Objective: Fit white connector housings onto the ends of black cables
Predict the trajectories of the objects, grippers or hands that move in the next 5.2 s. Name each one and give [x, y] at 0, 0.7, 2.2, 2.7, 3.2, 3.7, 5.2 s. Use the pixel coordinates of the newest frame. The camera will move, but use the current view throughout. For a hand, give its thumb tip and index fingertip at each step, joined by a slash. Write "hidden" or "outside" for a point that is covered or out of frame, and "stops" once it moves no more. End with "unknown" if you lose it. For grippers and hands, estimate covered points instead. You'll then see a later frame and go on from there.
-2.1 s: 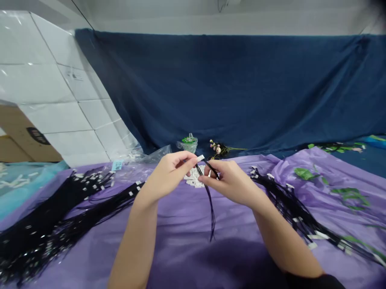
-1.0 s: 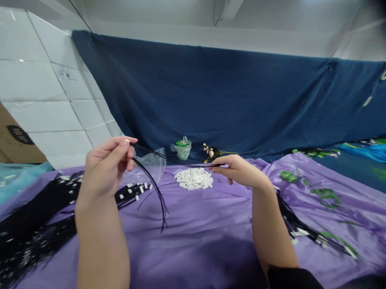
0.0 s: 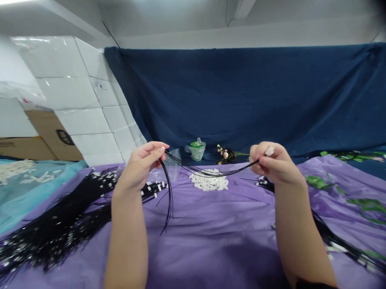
black cable bundle with white connectors: [193, 170] [211, 173] [213, 176] [195, 171] [202, 173] [203, 176] [199, 173]
left hand: [166, 149]/[168, 148] [206, 165]/[204, 167] [201, 153]/[203, 156] [184, 160]/[187, 153] [199, 162]/[202, 161] [204, 168]/[204, 166] [197, 163]/[198, 150]
right hand: [257, 159]/[259, 159] [218, 159]/[217, 164] [235, 159]/[235, 152] [242, 150]/[251, 133] [201, 172]/[202, 172] [204, 173]/[208, 178] [204, 180]/[206, 180]

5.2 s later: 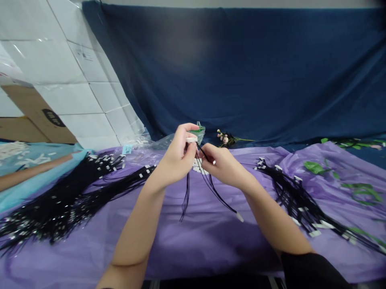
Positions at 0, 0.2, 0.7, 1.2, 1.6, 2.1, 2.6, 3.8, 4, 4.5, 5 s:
black cable bundle with white connectors: [199, 154] [181, 147] [150, 140] [143, 140] [146, 140] [193, 156] [203, 161] [150, 148] [149, 147] [160, 140] [204, 163]
left hand: [197, 142]/[198, 129] [173, 130]/[168, 116] [125, 126]/[102, 104] [96, 134]/[72, 104] [105, 129]/[86, 114] [194, 138]/[197, 133] [206, 149]/[212, 145] [123, 120]/[102, 107] [121, 119]/[96, 108] [131, 122]/[123, 114] [187, 141]/[185, 135]
right hand: [204, 161]/[206, 161] [205, 169]/[203, 170] [203, 166]/[204, 168] [209, 161]/[210, 167] [221, 157]/[220, 164] [206, 157]/[203, 153] [205, 156]/[210, 160] [214, 184]/[208, 192] [214, 182]/[206, 189] [231, 164]/[221, 151] [260, 127]/[255, 127]

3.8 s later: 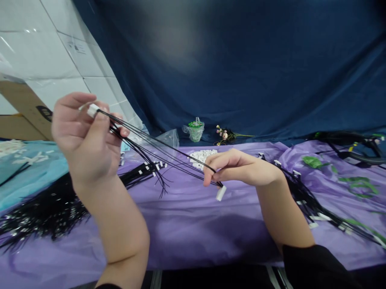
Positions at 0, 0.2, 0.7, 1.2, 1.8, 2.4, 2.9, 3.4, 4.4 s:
black cable bundle with white connectors: [146, 142] [145, 141] [158, 134] [203, 158] [225, 159] [232, 155] [222, 158] [207, 140] [207, 149]
left hand: [117, 113]/[94, 99] [115, 112]/[88, 101] [127, 116]/[118, 108] [185, 135]/[183, 129] [220, 145]/[218, 145] [225, 150]/[228, 147] [222, 137]/[222, 148] [181, 117]/[186, 126] [179, 117]/[184, 130]
right hand: [213, 178]/[207, 187] [213, 177]/[205, 184] [230, 158]/[220, 146] [260, 119]/[255, 120] [229, 131]/[225, 133] [245, 128]/[242, 130] [224, 137]/[223, 138] [228, 132]/[239, 118] [194, 160]/[200, 165]

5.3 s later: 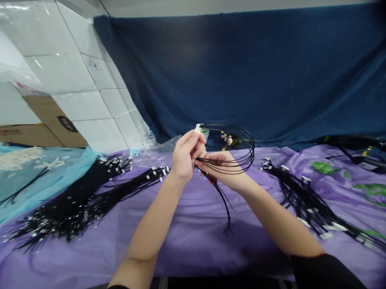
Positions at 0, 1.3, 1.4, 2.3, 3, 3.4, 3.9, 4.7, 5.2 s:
black cable bundle with white connectors: [217, 163] [208, 153] [206, 151] [201, 153] [214, 164] [214, 166] [216, 167] [211, 166] [212, 166]
left hand: [200, 131]/[204, 143] [186, 127]/[189, 135] [183, 127]/[187, 134] [180, 125]/[185, 133] [207, 142]/[210, 152] [214, 148]/[215, 160] [218, 142]/[213, 151] [211, 141]/[210, 149] [213, 142]/[212, 149]
right hand: [196, 164]/[201, 172] [227, 151]/[227, 152] [241, 147]/[239, 148] outside/[382, 170] [220, 148]/[218, 149] [223, 146]/[220, 144] [228, 146]/[225, 142] [223, 156]/[220, 156] [224, 157]/[222, 155]

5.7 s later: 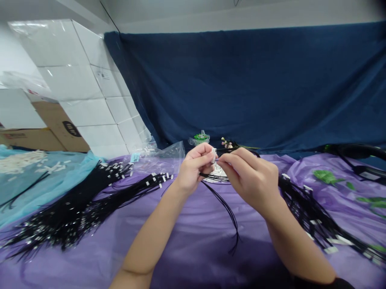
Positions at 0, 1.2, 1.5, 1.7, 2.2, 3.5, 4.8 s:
black cable bundle with white connectors: [214, 177] [209, 160] [209, 158] [211, 157] [211, 159] [221, 171] [222, 178]
left hand: [216, 151]/[213, 159] [197, 141]/[192, 150] [200, 140]/[195, 149] [200, 141]/[198, 149] [199, 139]/[192, 149] [216, 148]/[213, 155] [221, 152]/[215, 160]
right hand: [223, 161]/[221, 162] [206, 173]/[206, 176] [207, 170]/[206, 172] [207, 169]/[205, 174] [259, 133]/[247, 133] [234, 163]/[232, 168] [231, 160]/[225, 165]

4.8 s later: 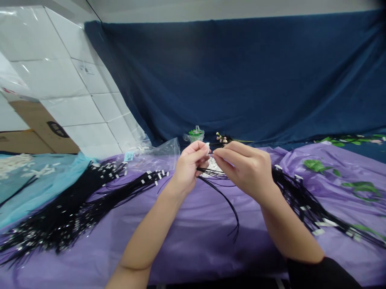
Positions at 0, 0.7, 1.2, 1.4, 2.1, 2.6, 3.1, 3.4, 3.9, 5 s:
black cable bundle with white connectors: [212, 172] [203, 155] [206, 158] [207, 160] [193, 152] [193, 152] [211, 165] [210, 168] [208, 167] [210, 171]
left hand: [211, 146]/[205, 154] [185, 135]/[183, 142] [184, 135]/[186, 142] [186, 135]/[188, 144] [184, 135]/[183, 143] [181, 135]/[183, 141] [197, 139]/[194, 148] [201, 144]/[200, 151] [200, 144]/[194, 153] [207, 146]/[203, 153]
right hand: [220, 154]/[215, 158] [229, 154]/[229, 151] [196, 175]/[189, 172] [195, 175]/[191, 178] [206, 170]/[205, 172] [278, 167]/[260, 163] [314, 193]/[285, 182] [224, 158]/[220, 152] [224, 157]/[223, 159] [216, 157]/[214, 161]

